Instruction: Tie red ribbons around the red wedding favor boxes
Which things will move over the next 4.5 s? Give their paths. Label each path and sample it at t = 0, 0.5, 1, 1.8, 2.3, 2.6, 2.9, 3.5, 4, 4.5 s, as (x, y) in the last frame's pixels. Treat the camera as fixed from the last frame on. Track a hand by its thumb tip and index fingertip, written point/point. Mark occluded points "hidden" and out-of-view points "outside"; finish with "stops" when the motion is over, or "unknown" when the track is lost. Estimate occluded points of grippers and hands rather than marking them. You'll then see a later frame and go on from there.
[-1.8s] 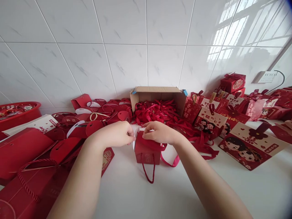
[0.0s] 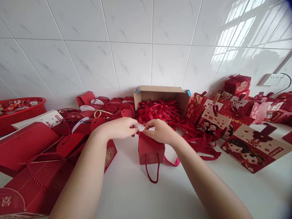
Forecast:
small red favor box with cord handles: (152, 150) (151, 149) (151, 149) (151, 149) (151, 149) (148, 155) (145, 159) (147, 161) stops
red satin ribbon: (160, 145) (136, 131) (144, 134) (149, 133) (149, 133) (145, 137) (144, 140) (146, 141) (143, 112) (153, 108)
left hand: (138, 131)/(132, 135) (96, 89)/(99, 94) (106, 93)/(110, 99) (108, 91)/(110, 98) (115, 85)/(118, 94) (118, 85)/(121, 89) (134, 102)/(132, 90) (143, 108)/(138, 101) (145, 101)/(147, 95) (153, 107)/(151, 104)
right hand: (145, 131)/(145, 134) (171, 140)/(164, 135) (175, 137)/(177, 136) (188, 102)/(180, 106) (187, 97)/(182, 98) (192, 94)/(177, 95) (181, 100)/(174, 93) (183, 100)/(175, 96) (145, 120)/(141, 111) (145, 116)/(146, 120)

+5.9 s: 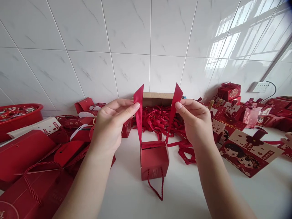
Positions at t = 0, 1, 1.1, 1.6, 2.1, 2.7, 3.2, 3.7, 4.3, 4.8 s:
red satin ribbon: (153, 144) (154, 144) (157, 114) (155, 116) (152, 124) (150, 127) (150, 128) (152, 129) (152, 145) (152, 145)
left hand: (139, 106)/(135, 104) (147, 108)/(143, 106) (153, 114)/(150, 112) (158, 116)/(151, 116) (154, 126)/(154, 110) (147, 128)/(149, 116) (146, 132)/(150, 111) (136, 134)/(139, 114) (123, 152)/(123, 157) (123, 160)/(124, 166)
right hand: (176, 105)/(176, 104) (173, 106)/(174, 107) (165, 110)/(166, 111) (157, 122)/(154, 121) (158, 120)/(154, 123) (158, 127)/(151, 131) (156, 129)/(150, 131) (171, 127)/(166, 122) (182, 145)/(179, 146) (183, 152)/(182, 156)

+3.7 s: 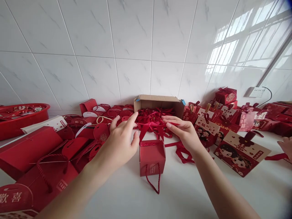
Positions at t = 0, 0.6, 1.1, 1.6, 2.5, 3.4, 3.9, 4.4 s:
red satin ribbon: (151, 127) (151, 143) (151, 143) (152, 148) stops
left hand: (137, 131)/(140, 114) (124, 147)/(124, 153) (124, 156)/(125, 162) (117, 164)/(121, 168) (145, 150)/(143, 143) (150, 153)/(150, 150) unknown
right hand: (167, 125)/(163, 121) (178, 143)/(176, 145) (180, 151)/(179, 155) (193, 156)/(191, 158) (155, 159)/(151, 137) (161, 148)/(167, 153) (160, 147)/(167, 153) (160, 144)/(167, 152)

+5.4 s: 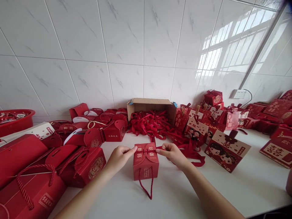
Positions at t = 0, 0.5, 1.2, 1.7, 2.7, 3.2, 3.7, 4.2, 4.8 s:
small red favor box with cord handles: (146, 161) (146, 161) (146, 164) (145, 163) (146, 166) (146, 168) (145, 168) (145, 172) (143, 173)
red satin ribbon: (146, 151) (146, 151) (147, 145) (145, 147) (149, 146) (145, 149) (145, 150) (145, 150) (143, 151)
left hand: (137, 147)/(123, 154) (137, 144)/(134, 149) (145, 143)/(142, 148) (139, 150)/(135, 155) (148, 135)/(148, 139) (145, 151)/(142, 151) (144, 152)/(140, 153) (143, 152)/(142, 154) (142, 153)/(142, 151)
right hand: (155, 150)/(167, 152) (162, 144)/(164, 151) (147, 146)/(148, 151) (145, 147)/(146, 151) (146, 149)/(150, 159) (146, 149)/(152, 149) (146, 154)/(145, 153) (146, 152)/(146, 158) (145, 154)/(141, 155)

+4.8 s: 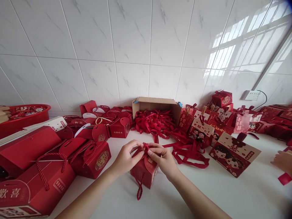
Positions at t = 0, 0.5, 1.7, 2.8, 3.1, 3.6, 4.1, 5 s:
red satin ribbon: (146, 148) (146, 147) (149, 153) (150, 155) (150, 157) (150, 157) (150, 159) (152, 159)
left hand: (144, 150)/(144, 148) (145, 151)/(144, 152) (143, 151)/(144, 155) (145, 150)/(146, 154) (144, 148)/(147, 147) (142, 151)/(143, 154) (146, 158)/(146, 158) (145, 155)/(144, 156)
right hand: (147, 150)/(144, 151) (147, 151)/(143, 152) (154, 152)/(150, 145) (153, 151)/(152, 148) (156, 152)/(143, 158) (156, 154)/(144, 163) (156, 155)/(145, 165) (158, 156)/(145, 164)

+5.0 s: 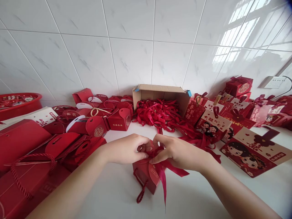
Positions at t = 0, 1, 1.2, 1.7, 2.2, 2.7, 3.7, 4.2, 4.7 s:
small red favor box with cord handles: (149, 170) (150, 170) (152, 169) (151, 171) (151, 172) (152, 173) (152, 181) stops
red satin ribbon: (157, 160) (156, 157) (155, 154) (150, 156) (151, 155) (151, 157) (151, 166) stops
left hand: (149, 156)/(147, 156) (155, 150)/(150, 151) (153, 152)/(145, 152) (151, 150)/(140, 149) (151, 150)/(138, 155) (151, 150)/(137, 155) (151, 153)/(149, 163) (148, 149)/(149, 159) (148, 157)/(139, 164)
right hand: (164, 155)/(148, 166) (161, 152)/(153, 156) (160, 148)/(158, 140) (154, 149)/(154, 146) (154, 147)/(156, 144) (153, 145)/(155, 143) (160, 166)/(159, 161) (156, 162)/(157, 164) (157, 168)/(161, 169)

